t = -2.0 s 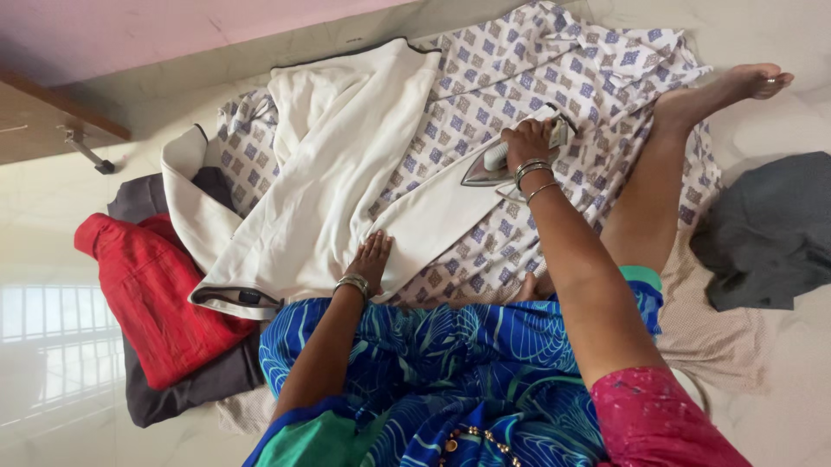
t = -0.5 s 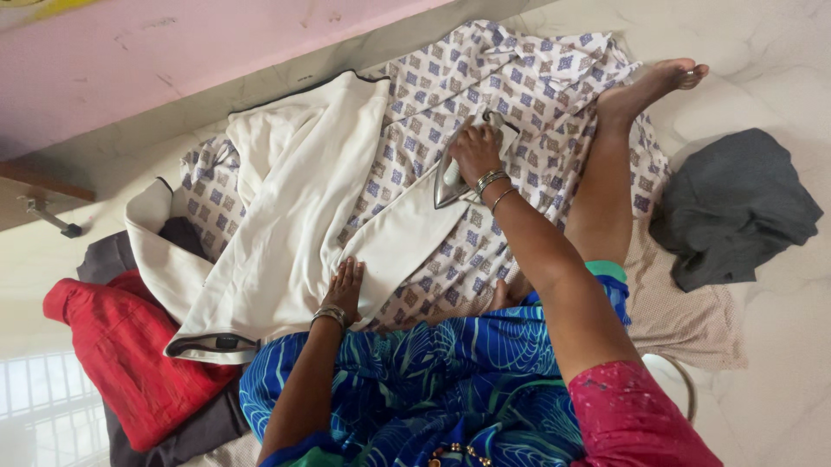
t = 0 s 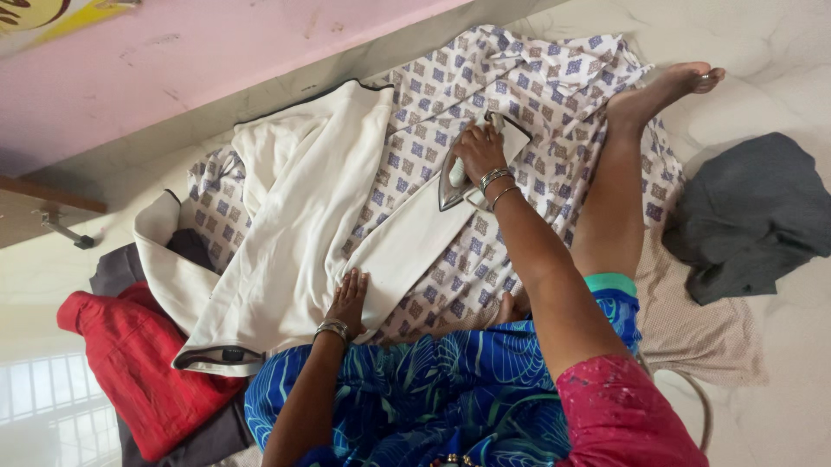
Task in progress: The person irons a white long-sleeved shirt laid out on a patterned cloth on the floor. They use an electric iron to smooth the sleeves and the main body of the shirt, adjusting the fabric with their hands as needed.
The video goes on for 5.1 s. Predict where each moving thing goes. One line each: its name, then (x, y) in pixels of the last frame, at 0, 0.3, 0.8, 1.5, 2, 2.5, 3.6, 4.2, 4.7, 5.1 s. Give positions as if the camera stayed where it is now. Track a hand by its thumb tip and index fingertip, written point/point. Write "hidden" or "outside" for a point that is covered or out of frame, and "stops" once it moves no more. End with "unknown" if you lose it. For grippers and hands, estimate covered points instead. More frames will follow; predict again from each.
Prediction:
electric iron: (465, 169) (466, 166) (490, 148) (530, 156) (560, 163) (491, 185) (488, 186) (469, 215) (414, 291) (403, 303)
right hand: (465, 150)/(458, 152) (459, 153)/(456, 156) (491, 136)/(483, 137) (541, 145)/(534, 138) (561, 158)/(552, 153) (494, 169)/(487, 165) (488, 177)/(484, 177) (466, 201)/(461, 204) (413, 277)/(409, 280) (392, 308)/(384, 309)

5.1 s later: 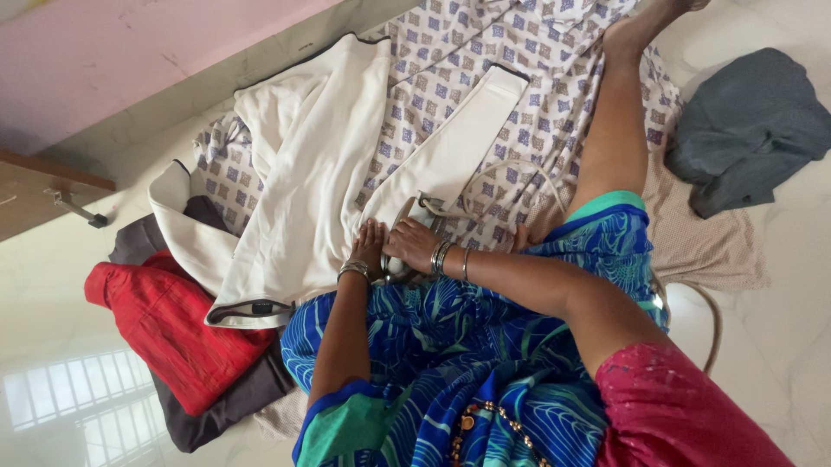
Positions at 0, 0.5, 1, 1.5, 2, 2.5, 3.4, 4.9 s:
electric iron: (410, 243) (434, 209) (469, 164) (493, 129) (486, 142) (489, 169) (390, 242) (465, 170)
left hand: (387, 269)/(380, 221) (375, 264)/(378, 223) (385, 284)/(380, 226) (380, 276)/(380, 224) (376, 274)/(380, 223) (387, 276)/(382, 228) (339, 230)/(342, 222) (392, 250)/(356, 220)
right hand: (400, 247)/(392, 249) (426, 206)/(424, 209) (459, 156)/(455, 158) (483, 122)/(482, 125) (479, 139)/(473, 143) (492, 162)/(480, 170) (386, 251)/(355, 247) (480, 167)/(452, 138)

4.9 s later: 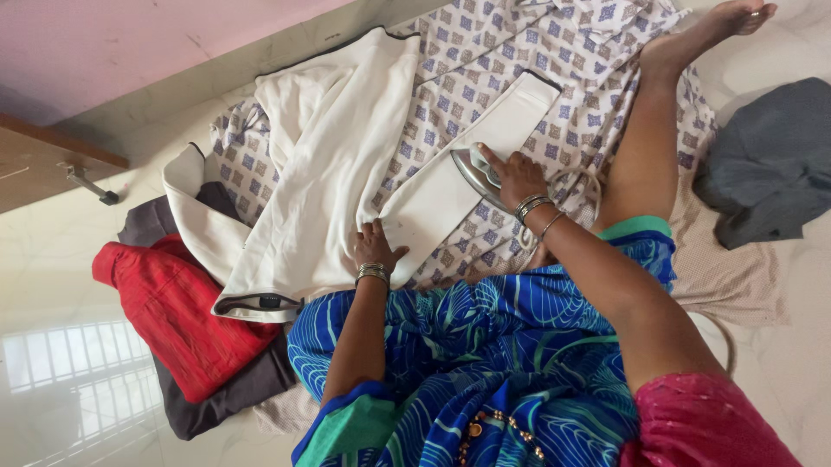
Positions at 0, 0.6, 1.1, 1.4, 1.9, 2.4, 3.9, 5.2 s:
electric iron: (491, 178) (506, 154) (522, 141) (529, 137) (533, 130) (531, 137) (523, 123) (537, 103)
left hand: (408, 252)/(373, 219) (407, 253)/(373, 219) (407, 252)/(373, 218) (408, 253)/(374, 219) (407, 252)/(375, 218) (407, 250)/(375, 220) (429, 249)/(419, 217) (429, 246)/(420, 218)
right hand: (506, 176)/(481, 144) (527, 154)/(503, 115) (541, 145)/(528, 99) (545, 142)/(537, 94) (545, 132)/(542, 87) (538, 148)/(543, 106) (527, 127)/(531, 89) (538, 106)/(542, 68)

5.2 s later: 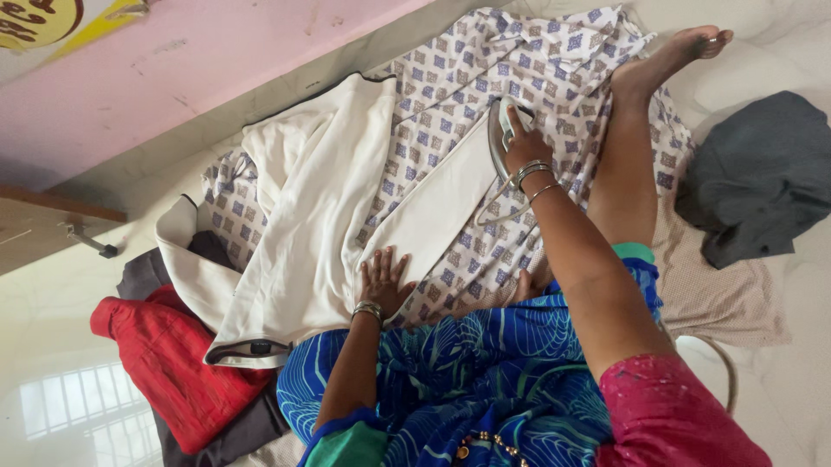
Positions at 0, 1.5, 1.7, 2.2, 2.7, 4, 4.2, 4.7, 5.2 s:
electric iron: (510, 139) (505, 195) (497, 211) (514, 148) (554, 137) stops
iron power cord: (725, 361) (725, 361) (725, 361) (725, 361) (725, 361) (708, 364) (710, 361) (771, 390) (769, 368)
left hand: (415, 284)/(404, 255) (415, 286)/(399, 253) (406, 286)/(399, 255) (396, 293)/(394, 266) (396, 294)/(393, 266) (402, 290)/(394, 263) stops
right hand: (512, 142)/(512, 107) (505, 197)/(512, 159) (495, 210)/(502, 166) (518, 182)/(532, 161) (544, 171)/(557, 154) (663, 371)/(664, 345) (673, 368)/(673, 345) (826, 401)/outside (772, 375)/(788, 373)

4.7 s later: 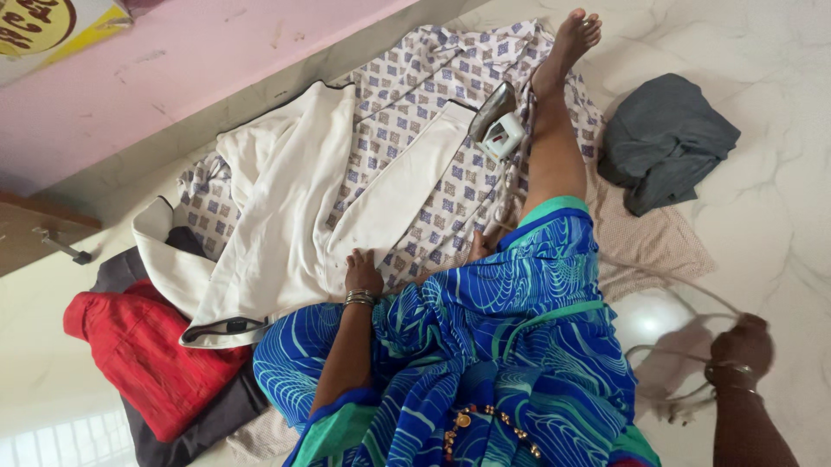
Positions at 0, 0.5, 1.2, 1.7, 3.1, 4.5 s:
white long-sleeved shirt: (282, 215) (282, 215) (282, 215) (282, 215) (299, 217) (308, 231)
iron power cord: (701, 324) (698, 305) (686, 282) stops
left hand: (375, 272)/(370, 249) (376, 272)/(371, 251) (370, 281)/(364, 271) (365, 284)/(364, 278) (200, 311)/(202, 325) (343, 303)/(335, 266)
right hand: (741, 322)/(747, 318) (698, 308)/(712, 307) outside/(444, 453) outside (352, 223)/(339, 217) (474, 207)/(462, 203)

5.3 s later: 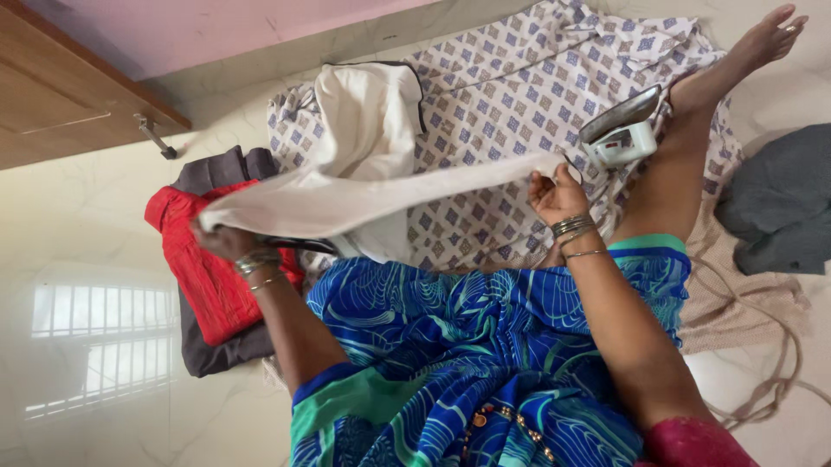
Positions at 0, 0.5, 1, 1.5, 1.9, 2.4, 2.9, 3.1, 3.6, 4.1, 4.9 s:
electric iron: (621, 130) (621, 130) (621, 130) (621, 130) (626, 118) (511, 170) (441, 212) (438, 215) (448, 203) (490, 166) (526, 157)
white long-sleeved shirt: (364, 175) (370, 182) (397, 169) (399, 172) (375, 182) stops
left hand: (212, 205)/(214, 207) (304, 225)/(310, 206) (384, 245)/(411, 207) (436, 241)/(448, 224) (442, 264)/(440, 248) (438, 251)/(434, 231) (435, 245)/(414, 214) (434, 245)/(415, 223) (429, 250)/(408, 220) (425, 252)/(406, 220) (439, 241)/(427, 208)
right hand: (569, 160)/(549, 165) (559, 112)/(552, 126) outside (724, 89)/(729, 78) (613, 137)/(632, 120) (513, 163)/(522, 145) (441, 210)/(431, 178) (439, 219)/(420, 189) (453, 200)/(432, 176) (498, 160)/(479, 132) (527, 163)/(529, 120)

